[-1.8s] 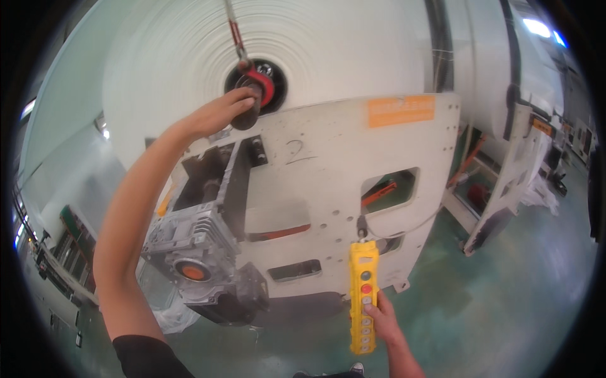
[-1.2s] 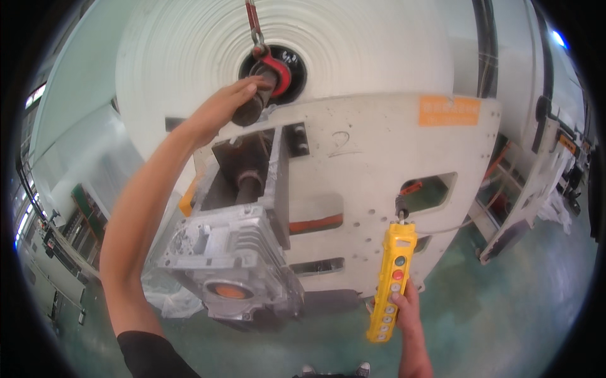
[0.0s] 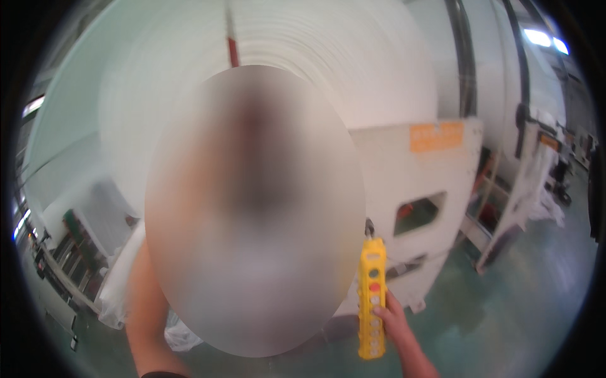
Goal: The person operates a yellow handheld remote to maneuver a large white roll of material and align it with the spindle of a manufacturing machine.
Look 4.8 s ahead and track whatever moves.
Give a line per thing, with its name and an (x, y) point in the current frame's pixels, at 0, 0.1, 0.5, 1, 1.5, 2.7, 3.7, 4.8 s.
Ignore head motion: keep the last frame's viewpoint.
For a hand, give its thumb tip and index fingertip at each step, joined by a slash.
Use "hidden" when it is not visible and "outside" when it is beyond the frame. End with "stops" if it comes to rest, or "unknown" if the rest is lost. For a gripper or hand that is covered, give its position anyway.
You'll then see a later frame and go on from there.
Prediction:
yellow handheld hoist remote: (373, 298) (376, 302) (384, 304) (395, 294) (389, 323) (382, 303) (401, 282) (399, 279)
large white roll on a steel shaft: (256, 109) (274, 134) (296, 123) (310, 99) (302, 103) (279, 107) (316, 108) (281, 113)
red lifting hook on a sling: (279, 132) (278, 134) (297, 123) (313, 96) (309, 101) (284, 106) (317, 107) (285, 107)
left hand: (216, 144)/(224, 145) (241, 148)/(246, 158) (265, 119)/(265, 136) (296, 99)/(298, 101) (306, 118)/(308, 134) (262, 137)/(266, 148) (281, 98)/(276, 106) (262, 136)/(268, 134)
right hand: (373, 309)/(371, 287) (376, 312)/(377, 292) (386, 328)/(385, 288) (390, 318)/(394, 282) (380, 364)/(389, 332) (380, 340)/(387, 306) (392, 304)/(399, 280) (396, 302)/(398, 280)

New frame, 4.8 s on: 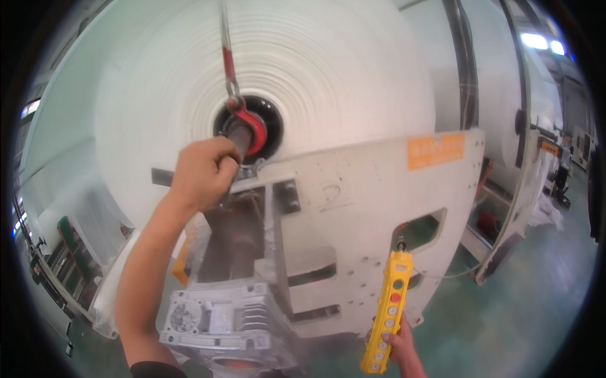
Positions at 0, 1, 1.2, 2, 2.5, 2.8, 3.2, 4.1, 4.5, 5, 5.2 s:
yellow handheld hoist remote: (390, 310) (385, 312) (386, 311) (394, 315) (387, 307) (382, 306) (370, 302) (388, 296) (393, 291) (387, 289) (377, 293)
large white roll on a steel shaft: (248, 130) (267, 118) (273, 117) (265, 128) (252, 143) (250, 143) (259, 140) (296, 130) (294, 131) (284, 137) (278, 142)
red lifting hook on a sling: (253, 124) (275, 115) (281, 114) (262, 134) (253, 144) (253, 140) (261, 135) (297, 128) (294, 129) (284, 134) (280, 140)
left hand: (226, 159)/(235, 156) (248, 158)/(256, 160) (258, 154)/(264, 157) (251, 145)/(258, 147) (225, 139)/(224, 132) (231, 158)/(234, 155) (223, 153)/(223, 154) (239, 144)/(241, 147) (237, 144)/(237, 148) (228, 151)/(229, 154) (232, 163)/(233, 164)
right hand: (386, 336)/(390, 309) (383, 338)/(385, 314) (386, 334)/(388, 313) (390, 338)/(392, 313) (389, 322)/(385, 305) (384, 320)/(377, 302) (375, 315)/(366, 300) (395, 308)/(383, 292) (399, 302)/(387, 288) (393, 299)/(380, 287) (386, 303)/(372, 291)

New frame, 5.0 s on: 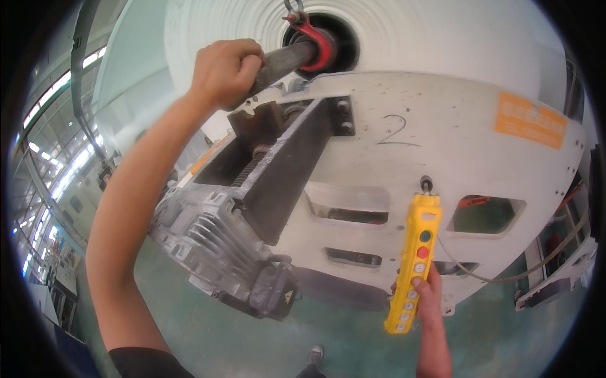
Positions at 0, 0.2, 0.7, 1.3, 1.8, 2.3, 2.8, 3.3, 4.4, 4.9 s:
yellow handheld hoist remote: (416, 264) (403, 264) (391, 280) (405, 295) (423, 283) (420, 285) (419, 288) (423, 278) (404, 231) (407, 234)
large white roll on a steel shaft: (320, 45) (312, 50) (296, 54) (268, 45) (271, 44) (277, 47) (284, 48) (281, 42) (286, 53) (276, 44)
red lifting hook on a sling: (320, 43) (313, 48) (299, 51) (275, 43) (277, 42) (284, 43) (291, 46) (289, 40) (289, 49) (282, 41)
left hand: (248, 59)/(255, 63) (253, 71)/(260, 73) (272, 81)/(278, 81) (247, 86)/(280, 86) (245, 88)/(278, 86) (251, 88)/(277, 85) (268, 90)/(285, 101) (266, 94)/(286, 101) (258, 90)/(278, 102) (266, 97)/(285, 98)
right hand: (415, 279)/(411, 258) (405, 280)/(400, 257) (389, 302)/(387, 273) (397, 317)/(404, 292) (415, 304)/(424, 275) (411, 309)/(422, 276) (408, 312)/(421, 278) (412, 303)/(425, 270) (392, 252)/(410, 214) (395, 255)/(412, 223)

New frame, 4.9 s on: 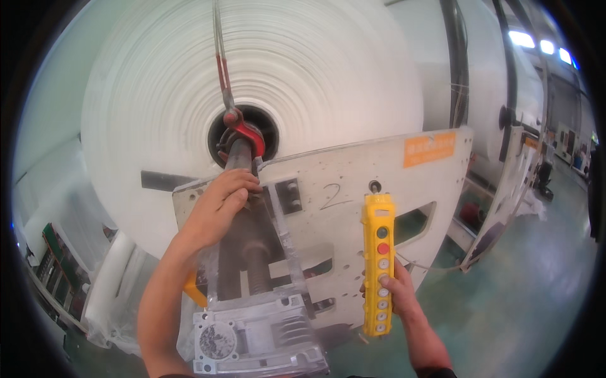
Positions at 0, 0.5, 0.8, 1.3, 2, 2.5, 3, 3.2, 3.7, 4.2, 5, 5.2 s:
yellow handheld hoist remote: (380, 264) (385, 264) (383, 268) (386, 268) (391, 270) (390, 266) (389, 267) (390, 266) (390, 269) (380, 268) (389, 269) (388, 269)
red lifting hook on a sling: (250, 134) (255, 139) (258, 149) (262, 144) (259, 140) (260, 138) (260, 141) (260, 140) (262, 137) (263, 144) (257, 139) (257, 139)
left hand: (244, 194)/(256, 191) (241, 192)/(254, 191) (234, 187)/(247, 190) (236, 186)/(246, 188) (239, 193)/(251, 193) (240, 191)/(251, 192) (239, 193)/(251, 192) (240, 192)/(252, 192) (243, 187)/(254, 190) (233, 182)/(245, 185) (244, 189)/(254, 187) (244, 189)/(253, 185)
right hand: (383, 279)/(376, 255) (388, 277)/(380, 256) (387, 286)/(379, 254) (388, 292)/(380, 258) (393, 292)/(385, 261) (391, 290)/(384, 258) (392, 290)/(384, 259) (397, 278)/(385, 257) (394, 277)/(383, 258) (386, 280)/(375, 259) (393, 279)/(382, 261) (392, 279)/(382, 261)

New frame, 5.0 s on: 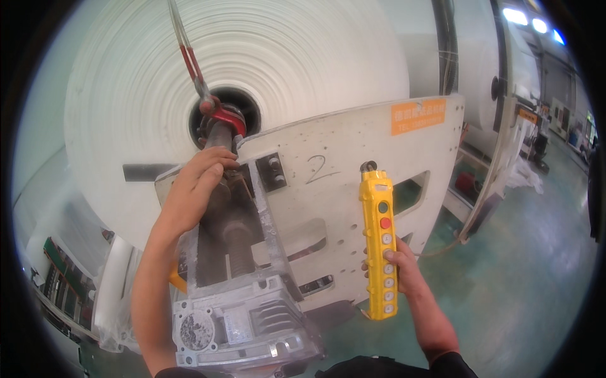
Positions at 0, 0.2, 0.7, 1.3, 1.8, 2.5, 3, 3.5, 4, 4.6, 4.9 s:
yellow handheld hoist remote: (382, 244) (381, 244) (378, 245) (377, 245) (378, 249) (387, 257) (386, 262) (387, 288) (401, 256) (387, 339) (380, 363)
red lifting hook on a sling: (228, 116) (228, 116) (228, 118) (227, 118) (227, 118) (223, 117) (237, 121) (245, 119) (244, 121) (221, 115) (221, 115)
left hand: (218, 169)/(230, 166) (218, 169)/(229, 164) (220, 168)/(231, 167) (219, 167)/(232, 167) (212, 159)/(228, 151) (202, 118)/(196, 93) (232, 120)/(231, 105) (237, 113)/(234, 109) (250, 105)/(244, 105) (110, 234)/(113, 227) (190, 239)/(182, 224)
right hand: (386, 254)/(374, 235) (386, 255)/(373, 236) (383, 255)/(371, 238) (383, 255)/(371, 237) (383, 261)/(370, 241) (392, 271)/(380, 251) (392, 277)/(383, 254) (388, 306)/(385, 277) (399, 283)/(398, 267) (433, 296)/(428, 290) (428, 313)/(426, 307)

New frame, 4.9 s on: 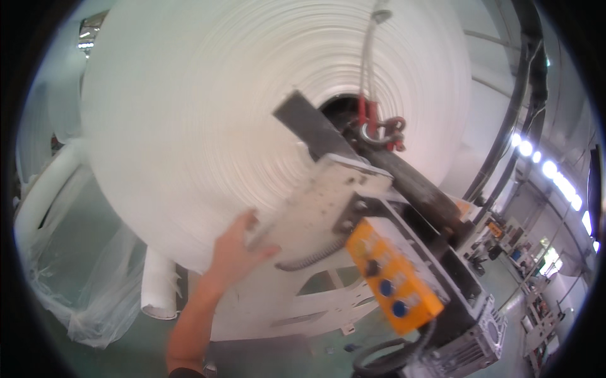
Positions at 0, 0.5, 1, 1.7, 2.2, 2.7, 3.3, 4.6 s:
yellow handheld hoist remote: outside outside outside outside (419, 333) (441, 287) (444, 257) (435, 258)
red lifting hook on a sling: (392, 132) (392, 132) (392, 132) (392, 132) (392, 132) (392, 132) (367, 145) (346, 137)
left hand: (274, 246)/(256, 217) (287, 275)/(280, 259) (283, 278)/(278, 258) (280, 255)/(266, 230) (501, 348)/(483, 304) (532, 289)/(510, 258) (371, 143)/(365, 123) (367, 116)/(357, 99)
right hand: (427, 352)/(419, 348) outside outside outside (422, 340)/(417, 328) (449, 299)/(434, 285) (454, 267)/(435, 258) (445, 268)/(425, 261)

